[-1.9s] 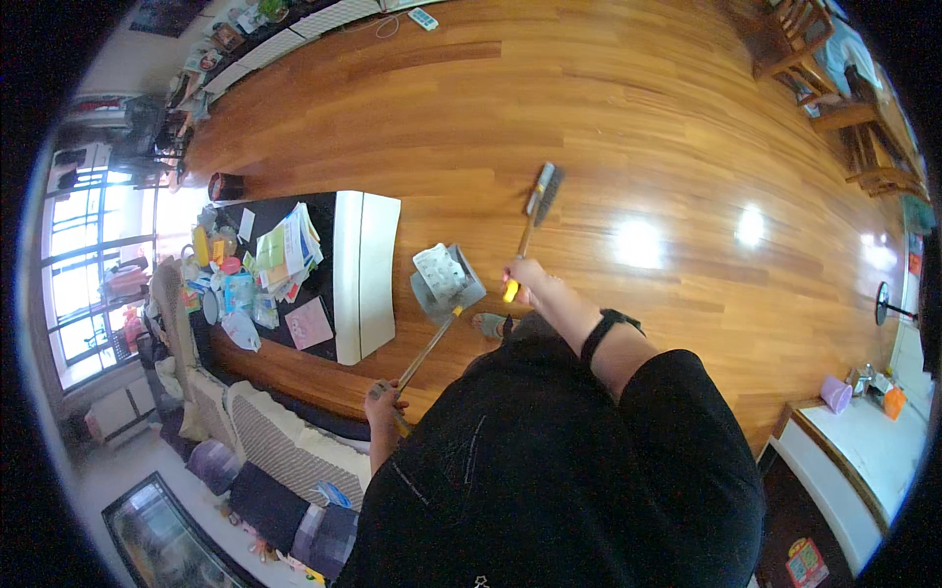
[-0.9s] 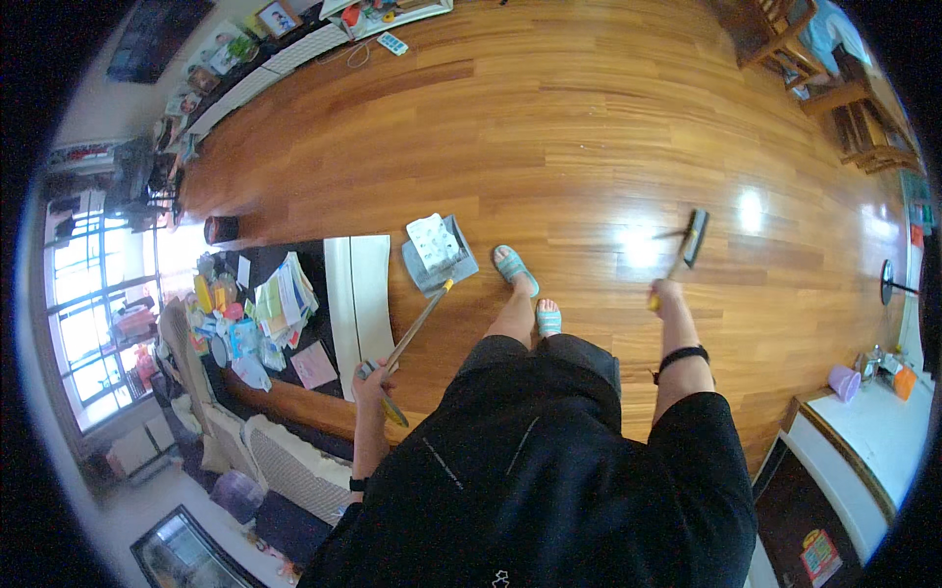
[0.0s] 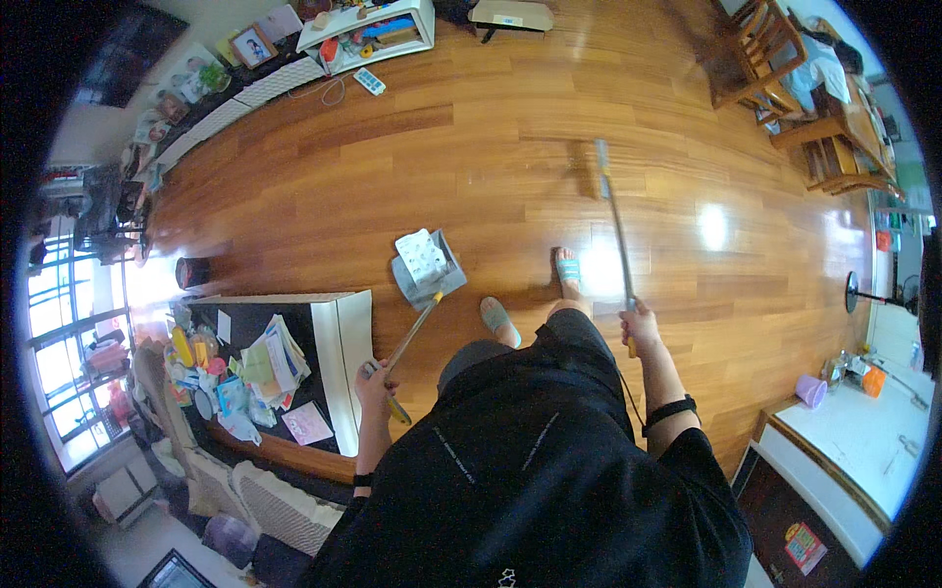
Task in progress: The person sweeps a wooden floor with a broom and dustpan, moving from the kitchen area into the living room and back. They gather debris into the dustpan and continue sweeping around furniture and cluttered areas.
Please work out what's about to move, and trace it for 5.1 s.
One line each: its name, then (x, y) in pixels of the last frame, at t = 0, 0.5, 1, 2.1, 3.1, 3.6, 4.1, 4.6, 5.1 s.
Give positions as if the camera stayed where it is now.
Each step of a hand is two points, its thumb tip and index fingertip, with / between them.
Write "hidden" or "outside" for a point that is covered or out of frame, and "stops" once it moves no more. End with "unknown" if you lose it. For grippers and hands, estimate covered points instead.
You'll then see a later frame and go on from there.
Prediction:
broom with yellow-tipped handle: (611, 198) (663, 195) (529, 149) (687, 139) outside (442, 81) (431, 70) (484, 143) (574, 221)
gray long-handled dustpan: (430, 278) (446, 257) (464, 239) (496, 120) (434, 55) (479, 77) (553, 143) (603, 180) (618, 176)
left hand: (386, 368)/(381, 362) (409, 363)/(405, 360) (410, 342)/(409, 339) (443, 201)/(437, 205) (470, 98)/(463, 110) (572, 101)/(568, 114) (662, 148)/(658, 161) (695, 163)/(692, 175) (702, 132)/(704, 141)
right hand: (621, 315)/(630, 296) (641, 232)/(640, 235) (568, 220)/(567, 221) (657, 164)/(657, 166) (531, 20)/(525, 21) (536, 61)/(517, 63) (511, 57)/(503, 62) (554, 70)/(549, 75) (566, 169)/(563, 162)

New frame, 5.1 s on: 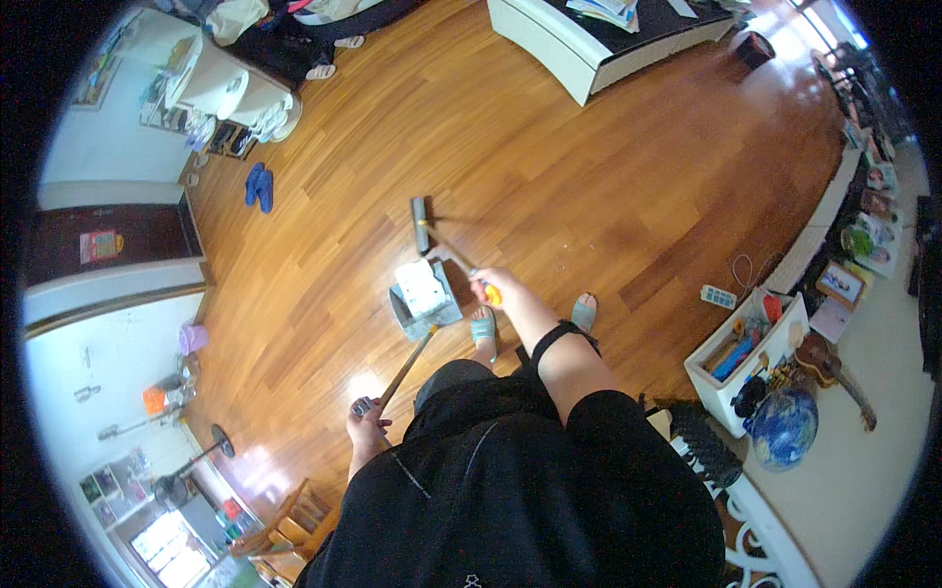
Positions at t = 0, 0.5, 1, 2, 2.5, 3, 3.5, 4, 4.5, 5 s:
broom with yellow-tipped handle: (433, 232) (625, 183) (457, 219) (455, 301) (590, 216) (705, 124) (609, 110) (676, 58) (707, 51) (810, 106)
gray long-handled dustpan: (425, 307) (437, 302) (445, 315) (446, 386) (482, 362) (558, 249) (587, 164) (589, 114) (631, 94) (660, 76)
left hand: (376, 405)/(372, 400) (396, 419)/(389, 413) (394, 434)/(390, 433) (433, 489)/(426, 485) (474, 467)/(467, 465) (532, 385)/(522, 387) (547, 267)/(532, 268) (550, 166)/(536, 167) (591, 112)/(577, 114) (620, 55)/(611, 58)
right hand: (471, 275)/(478, 280) (677, 279)/(680, 280) (533, 283)/(539, 286) (551, 345)/(555, 340) (706, 245)/(704, 247) (757, 184)/(755, 184) (680, 159)/(677, 161) (709, 116)/(708, 118) (757, 110)/(751, 113) (816, 143)/(814, 150)

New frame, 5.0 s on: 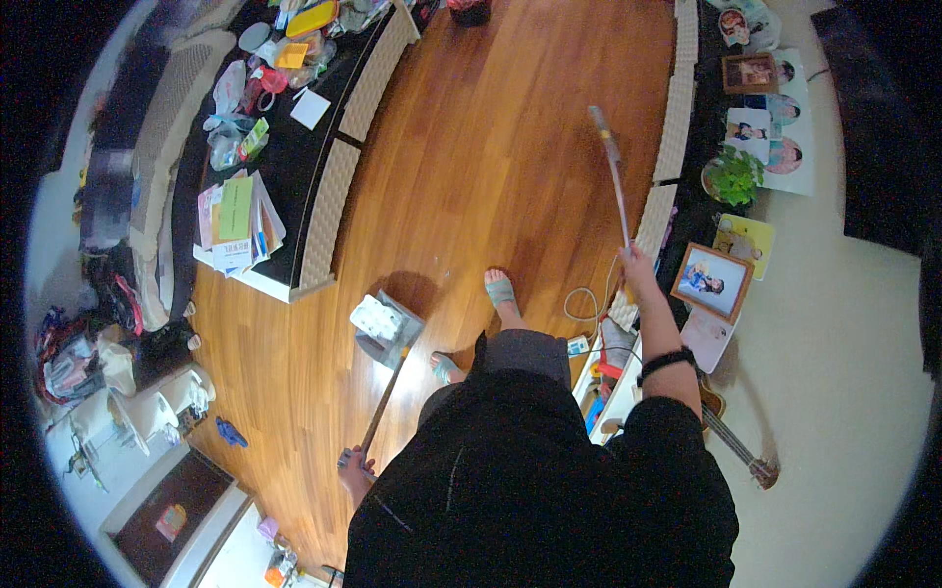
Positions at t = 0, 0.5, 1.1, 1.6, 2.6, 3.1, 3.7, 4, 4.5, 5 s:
broom with yellow-tipped handle: (611, 153) (529, 166) (580, 194) (515, 264) (431, 248) (523, 113) (393, 85) (375, 188) (385, 110) (407, 187)
gray long-handled dustpan: (390, 335) (408, 331) (408, 353) (411, 353) (402, 365) (391, 337) (388, 312) (386, 315) stops
left hand: (354, 453)/(352, 449) (374, 460)/(368, 457) (379, 451)/(372, 444) (377, 446)/(370, 439) (380, 439)/(375, 435) (386, 436)/(385, 437) (405, 426)/(406, 429) (409, 423)/(408, 427) stops
right hand: (620, 249)/(620, 247) (565, 281)/(566, 270) (622, 312)/(626, 301) (563, 368)/(561, 364) (511, 304)/(512, 305) (521, 163)/(520, 168) (449, 147)/(450, 141) (506, 221)/(500, 209) (510, 146)/(506, 133) (549, 208)/(536, 193)

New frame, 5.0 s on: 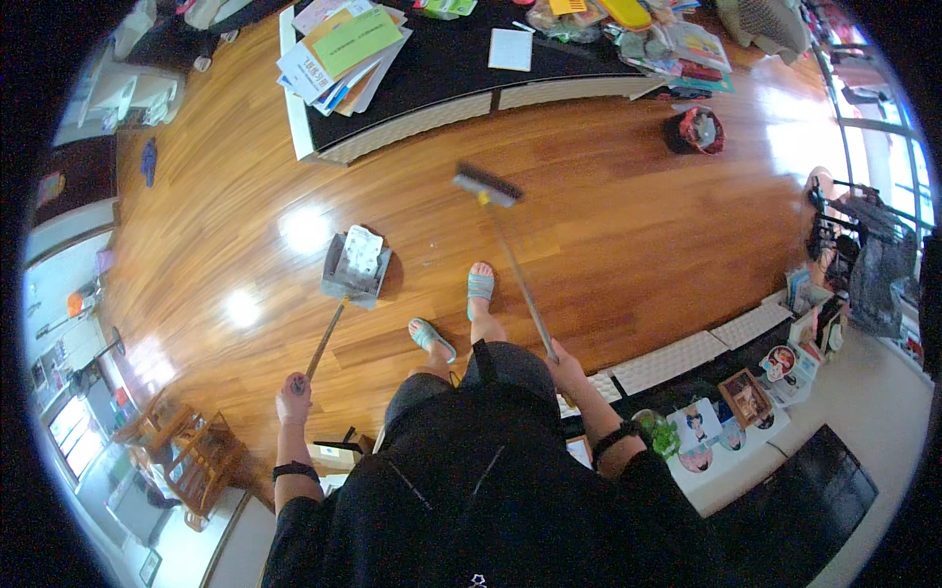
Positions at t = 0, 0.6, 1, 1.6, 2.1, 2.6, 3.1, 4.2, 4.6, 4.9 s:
broom with yellow-tipped handle: (489, 209) (659, 202) (521, 218) (684, 175) (577, 173) (555, 178) (444, 243) (399, 306) (400, 307) (352, 345)
gray long-handled dustpan: (355, 276) (362, 277) (356, 282) (364, 268) (366, 267) (358, 277) (317, 309) (309, 381) stops
left hand: (307, 381)/(303, 378) (300, 377)/(298, 374) (294, 376)/(290, 372) (293, 373)/(290, 369) (296, 372)/(292, 369) (296, 362)/(289, 354) (272, 396)/(270, 392) (284, 415)/(284, 408) (291, 394)/(291, 385) (293, 393)/(291, 385)
right hand: (548, 355)/(554, 334) (636, 271)/(634, 271) (542, 361)/(547, 346) (666, 248)/(664, 250) (562, 328)/(576, 309) (577, 339)/(578, 325) (503, 379)/(509, 363) (503, 424)/(510, 407) (460, 409)/(467, 394) (438, 420)/(439, 408)

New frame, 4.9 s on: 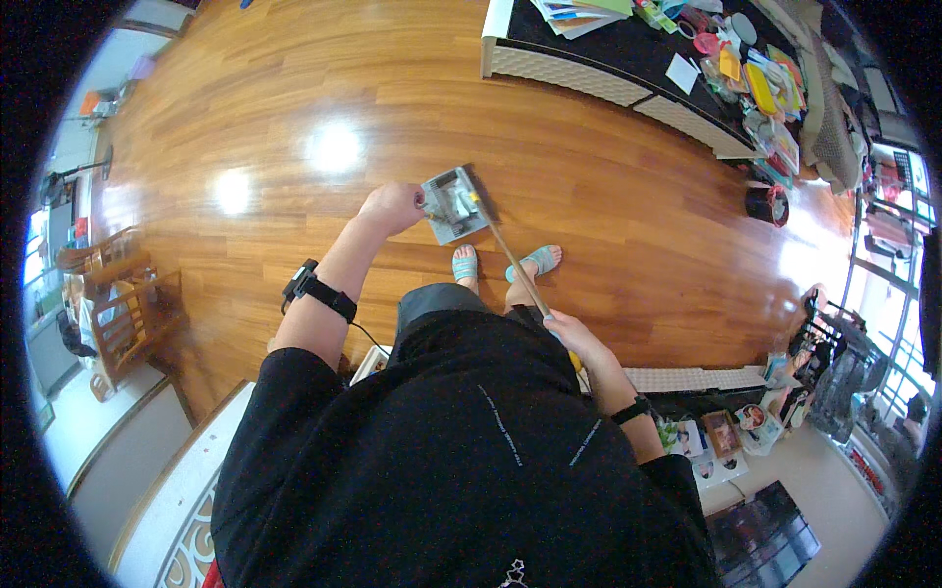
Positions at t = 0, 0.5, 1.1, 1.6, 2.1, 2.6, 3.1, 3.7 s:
broom with yellow-tipped handle: (481, 212) (467, 216) (479, 217) (456, 215) (506, 186) (483, 215) (479, 206) (511, 168)
gray long-handled dustpan: (452, 206) (446, 210) (432, 214) (428, 216) (425, 219) (422, 219) (415, 220) (389, 237)
left hand: (419, 212)/(416, 205) (404, 226)/(403, 221) (394, 232)/(393, 224) (385, 234)/(386, 230) (388, 231)/(390, 226) (389, 236)/(390, 230) (383, 237)/(384, 230) (342, 285)/(343, 280)
right hand: (544, 322)/(539, 314) (557, 322)/(551, 325) (573, 336)/(572, 318) (571, 321)/(566, 300) (598, 332)/(603, 306) (551, 314)/(547, 308) (535, 309)/(534, 305) (558, 271)/(559, 264)

